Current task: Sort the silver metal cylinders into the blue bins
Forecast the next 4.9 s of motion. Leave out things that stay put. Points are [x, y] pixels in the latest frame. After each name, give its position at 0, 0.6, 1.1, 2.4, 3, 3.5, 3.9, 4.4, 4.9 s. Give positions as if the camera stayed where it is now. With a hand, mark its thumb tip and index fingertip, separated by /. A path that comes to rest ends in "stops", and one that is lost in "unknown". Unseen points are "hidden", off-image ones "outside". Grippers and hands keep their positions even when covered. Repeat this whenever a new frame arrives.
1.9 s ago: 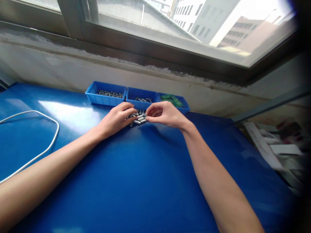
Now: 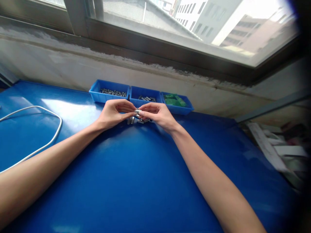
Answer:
silver metal cylinder: [138, 112] [151, 98] hidden hidden hidden hidden hidden hidden hidden
silver metal cylinder: hidden hidden hidden hidden [132, 120] [131, 119] [139, 110] [141, 111] [145, 103]
left hand: [140, 117]/[136, 110] [137, 112]/[142, 110] [136, 113]/[138, 113] [139, 115]/[134, 108] [138, 129]/[134, 112] [131, 121]/[135, 120] [141, 113]/[138, 106] [144, 114]/[137, 102] [132, 109]/[131, 108]
right hand: [139, 113]/[138, 111] [152, 98]/[154, 98] [153, 98]/[152, 95] [139, 110]/[139, 107] [152, 97]/[155, 93] [151, 99]/[151, 98] [146, 106]/[146, 104] [141, 112]/[138, 108] [148, 104]/[147, 100]

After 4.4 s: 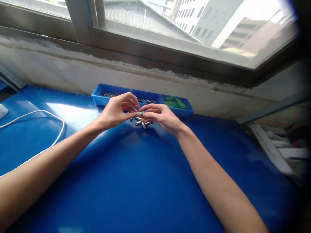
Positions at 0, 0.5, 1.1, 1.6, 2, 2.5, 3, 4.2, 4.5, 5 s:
silver metal cylinder: [141, 114] [145, 105] hidden hidden hidden hidden hidden hidden hidden hidden
silver metal cylinder: hidden hidden [128, 114] [128, 112] [138, 109] [140, 112] [145, 105] hidden hidden hidden
silver metal cylinder: hidden hidden hidden hidden hidden hidden hidden [130, 115] [130, 112] [135, 107]
left hand: [144, 117]/[137, 105] [133, 112]/[132, 111] [128, 117]/[130, 116] [129, 114]/[132, 109] [141, 112]/[141, 100] [144, 115]/[142, 101] [136, 114]/[136, 110] [128, 117]/[134, 114] [128, 114]/[132, 111] [137, 111]/[138, 103]
right hand: [142, 115]/[139, 110] [148, 107]/[147, 103] [149, 105]/[148, 102] [147, 108]/[146, 106] [144, 114]/[143, 110] [144, 113]/[142, 109] [147, 107]/[148, 105] [143, 113]/[145, 111] [146, 115]/[145, 112] [145, 115]/[147, 109]

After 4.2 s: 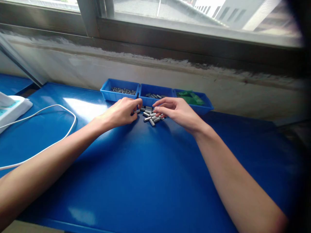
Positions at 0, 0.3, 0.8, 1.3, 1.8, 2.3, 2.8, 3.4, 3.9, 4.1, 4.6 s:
silver metal cylinder: [138, 111] [137, 108] [143, 102] [148, 109] [156, 100] hidden hidden hidden hidden hidden hidden
left hand: [136, 114]/[141, 110] [136, 110]/[140, 107] [144, 107]/[147, 98] [152, 113]/[150, 99] [139, 108]/[140, 104] [138, 114]/[142, 109] [140, 112]/[142, 109] [139, 112]/[139, 113] [141, 112]/[140, 110] [142, 109]/[138, 107] [145, 101]/[141, 102]
right hand: [152, 109]/[153, 107] [154, 111]/[153, 108] [154, 111]/[156, 105] [150, 112]/[152, 105] [155, 102]/[159, 100] [158, 99]/[159, 96] [154, 106]/[154, 105] [151, 107]/[151, 106] [151, 107]/[151, 106] [152, 106]/[151, 105] [148, 109]/[147, 103]

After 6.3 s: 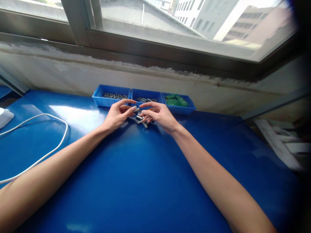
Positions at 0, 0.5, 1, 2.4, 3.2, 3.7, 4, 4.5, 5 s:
silver metal cylinder: hidden hidden [141, 121] [141, 113] hidden hidden hidden hidden hidden
left hand: [139, 108]/[137, 103] [142, 114]/[138, 107] [143, 125]/[143, 121] [143, 117]/[137, 113] [146, 127]/[146, 126] [142, 115]/[135, 113] [142, 115]/[136, 110] [144, 119]/[138, 107] [146, 130]/[151, 124]
right hand: [142, 112]/[139, 107] [141, 112]/[140, 109] [154, 104]/[151, 99] [144, 113]/[143, 111] [152, 104]/[150, 102] [144, 113]/[143, 112] [144, 114]/[141, 111] [145, 112]/[144, 109] [157, 99]/[156, 95]

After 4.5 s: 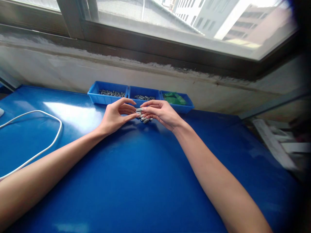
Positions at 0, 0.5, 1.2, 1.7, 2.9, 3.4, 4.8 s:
left hand: [141, 117]/[136, 105] [143, 129]/[149, 122] [139, 116]/[137, 106] [141, 116]/[135, 103] [140, 117]/[139, 112] [137, 109]/[132, 108] [139, 119]/[141, 116]
right hand: [142, 110]/[141, 107] [155, 97]/[154, 92] [148, 106]/[146, 105] [141, 113]/[138, 112] [147, 107]/[145, 106] [139, 115]/[136, 108] [148, 119]/[151, 118]

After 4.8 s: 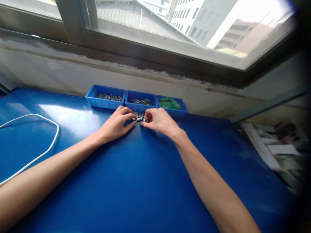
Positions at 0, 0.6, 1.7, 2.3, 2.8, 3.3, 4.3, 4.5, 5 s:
silver metal cylinder: hidden hidden [142, 118] [140, 122] [140, 119] [143, 107] hidden hidden hidden
silver metal cylinder: hidden hidden hidden hidden hidden [134, 119] [134, 116] [133, 116] [144, 101]
left hand: [136, 122]/[138, 119] [136, 121]/[139, 118] [133, 122]/[137, 119] [133, 121]/[136, 119] [134, 121]/[137, 117] [134, 122]/[137, 120] [136, 119]/[131, 113] [137, 119]/[130, 109] [133, 117]/[135, 114]
right hand: [145, 123]/[148, 122] [143, 120]/[144, 117] [144, 120]/[139, 118] [144, 124]/[144, 125] [143, 122]/[143, 122] [143, 110]/[146, 110] [137, 116]/[135, 111] [136, 118]/[133, 113] [147, 102]/[146, 98]

